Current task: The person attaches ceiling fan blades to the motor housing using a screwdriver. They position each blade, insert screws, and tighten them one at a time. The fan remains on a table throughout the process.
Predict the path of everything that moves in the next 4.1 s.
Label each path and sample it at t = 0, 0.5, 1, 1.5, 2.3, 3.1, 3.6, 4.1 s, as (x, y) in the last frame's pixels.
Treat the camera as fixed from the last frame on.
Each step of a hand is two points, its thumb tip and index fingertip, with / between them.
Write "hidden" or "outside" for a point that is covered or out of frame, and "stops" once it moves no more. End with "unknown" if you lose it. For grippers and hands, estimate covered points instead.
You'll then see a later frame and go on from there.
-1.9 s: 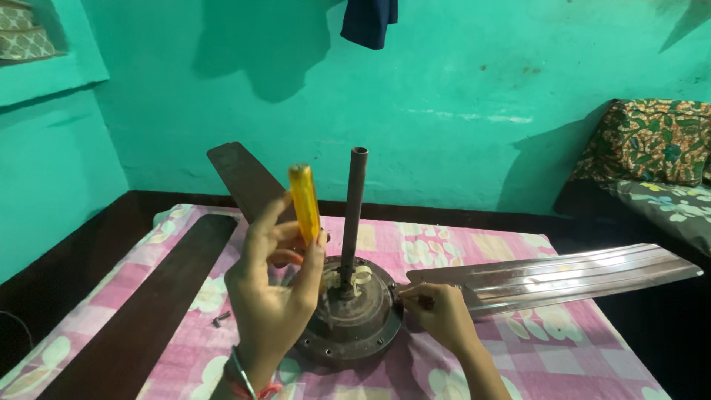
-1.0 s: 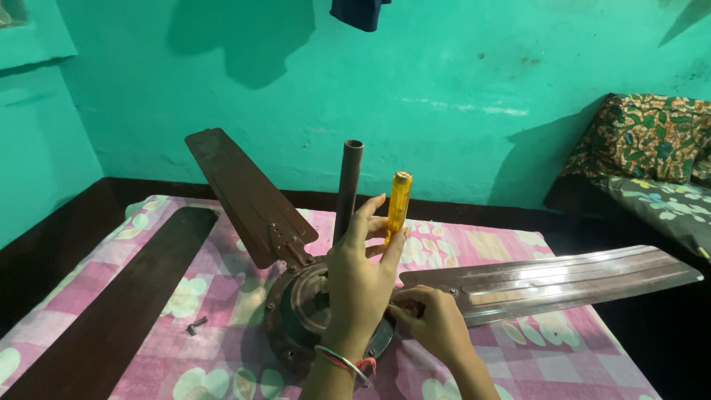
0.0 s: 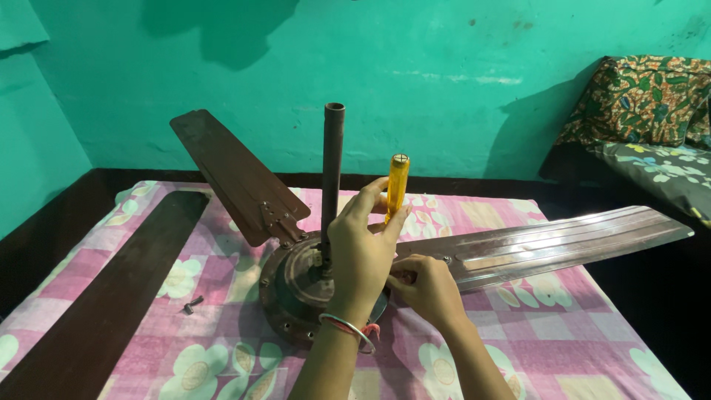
left hand: (407, 206)/(390, 176) (409, 206)/(394, 176) (408, 206)/(393, 179) (409, 208)/(393, 179) (406, 208)/(392, 179) (405, 205)/(399, 154) (401, 203)/(393, 154) (411, 212)/(407, 160)
right hand: (387, 278)/(390, 268) (389, 277)/(392, 268) (389, 278)/(394, 267) (390, 277)/(394, 268) (393, 281)/(396, 273) (393, 283)/(403, 277) (390, 280)/(399, 276) (394, 284)/(395, 273)

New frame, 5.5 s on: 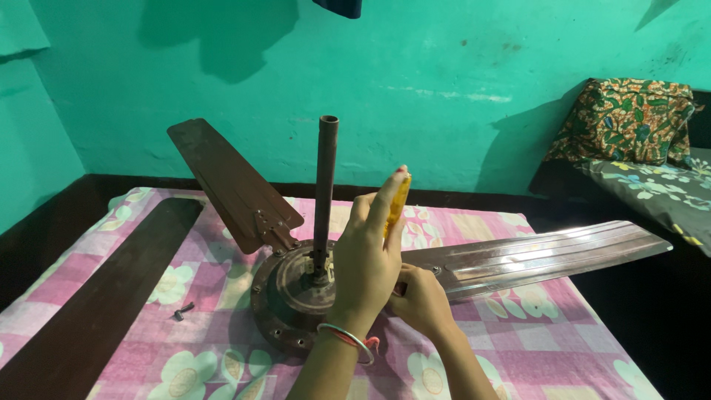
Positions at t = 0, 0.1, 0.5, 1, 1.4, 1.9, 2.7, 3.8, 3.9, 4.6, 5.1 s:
left hand: (402, 216)/(400, 171) (399, 215)/(397, 167) (397, 217)/(391, 167) (397, 217)/(394, 168) (397, 218)/(394, 168) (394, 219)/(390, 169) (417, 215)/(408, 179) (400, 188)/(397, 157) (400, 192)/(393, 162) (407, 195)/(404, 158) (411, 200)/(410, 161)
right hand: (385, 294)/(395, 287) (386, 292)/(398, 288) (385, 293)/(396, 288) (387, 295)/(388, 286) (384, 297)/(386, 287) (384, 296)/(391, 291) (383, 295)/(377, 281) stops

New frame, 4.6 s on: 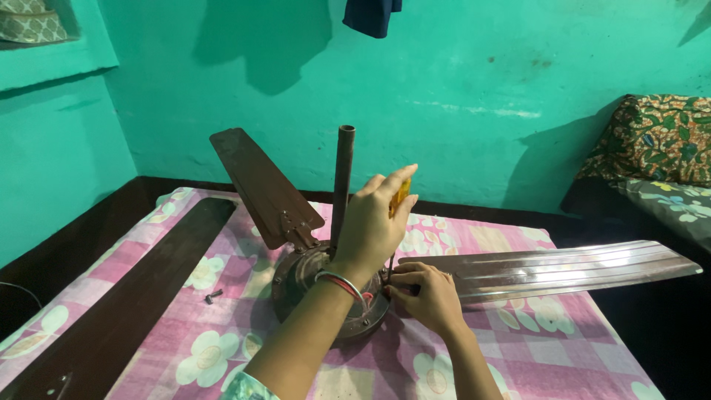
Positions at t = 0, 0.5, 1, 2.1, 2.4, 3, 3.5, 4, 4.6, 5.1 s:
yellow-handled screwdriver: (397, 211) (403, 208) (416, 211) (413, 213) (428, 214) (417, 213) (408, 212) (393, 212) (391, 206) (399, 207)
left hand: (416, 197)/(415, 163) (421, 202)/(421, 166) (437, 202)/(434, 177) (425, 204)/(424, 170) (441, 210)/(443, 181) (431, 208)/(429, 176) (423, 207)/(418, 171) (410, 209)/(398, 173) (410, 195)/(396, 166) (417, 197)/(405, 168)

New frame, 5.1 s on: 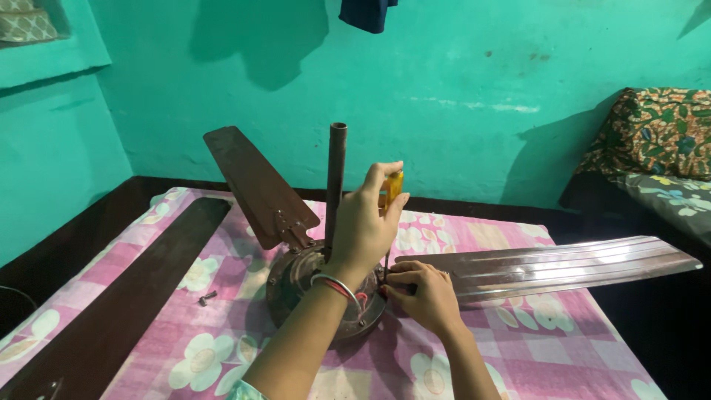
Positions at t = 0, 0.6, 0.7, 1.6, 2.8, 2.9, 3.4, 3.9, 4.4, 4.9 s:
yellow-handled screwdriver: (392, 206) (395, 209) (393, 210) (397, 210) (397, 226) (396, 224) (381, 210) (389, 219) (392, 220) (386, 218)
left hand: (410, 195)/(397, 166) (411, 197)/(410, 162) (416, 203)/(400, 168) (415, 207)/(406, 171) (343, 321)/(318, 281) (349, 332)/(320, 284) (354, 328)/(325, 280) stops
right hand: (384, 289)/(387, 278) (383, 290)/(382, 277) (382, 289)/(385, 276) (391, 301)/(392, 263) (398, 202)/(410, 165) (395, 204)/(403, 164) (367, 191)/(377, 155) (382, 202)/(397, 167) (381, 199)/(392, 165) (382, 198)/(393, 161)

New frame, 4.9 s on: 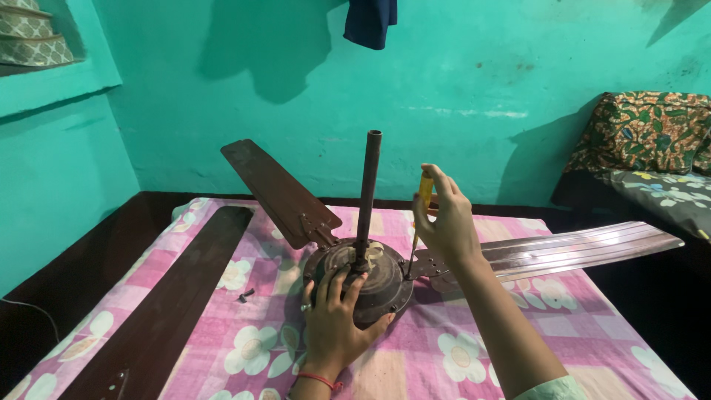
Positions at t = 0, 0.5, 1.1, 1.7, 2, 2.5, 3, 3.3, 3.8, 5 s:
yellow-handled screwdriver: (421, 211) (419, 214) (424, 212) (376, 358) (388, 388) stops
left hand: (389, 316)/(362, 275) (389, 318)/(362, 276) (387, 317)/(360, 276) (308, 277)/(310, 266) (307, 283)/(294, 277) (311, 293)/(304, 275) (340, 311)/(339, 284) (329, 285)/(319, 268) (309, 283)/(299, 284) (324, 308)/(309, 313)
right hand: (413, 196)/(423, 163) (416, 196)/(414, 166) (421, 198)/(427, 171) (364, 372)/(352, 348) (360, 358)/(359, 330) (384, 335)/(370, 315) (409, 313)/(405, 300) (407, 315)/(404, 289) (400, 321)/(398, 308) (401, 305)/(403, 291)

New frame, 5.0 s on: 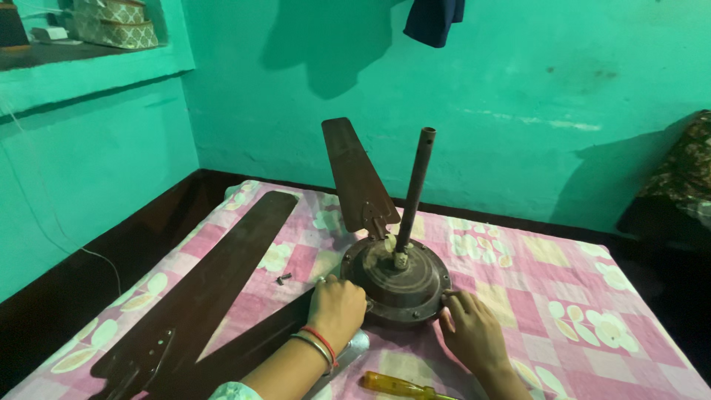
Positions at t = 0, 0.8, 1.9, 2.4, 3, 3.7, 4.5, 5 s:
brown fan blade: (220, 272) (210, 275) (187, 213) (334, 365) (553, 391) (593, 348) (590, 313) (565, 310)
left hand: (363, 302)/(348, 304) (211, 318)/(168, 292) (191, 246)/(150, 227) (289, 276)/(256, 234) (461, 338)/(475, 284) (486, 355)/(493, 328) (505, 333)/(513, 313) (493, 298)/(480, 293)
right hand: (442, 312)/(445, 298) (330, 298)/(322, 292) (325, 296)/(317, 272) (367, 317)/(345, 254) (491, 351)/(496, 275) (561, 372)/(541, 307) (571, 348)/(555, 309) (498, 339)/(485, 302)

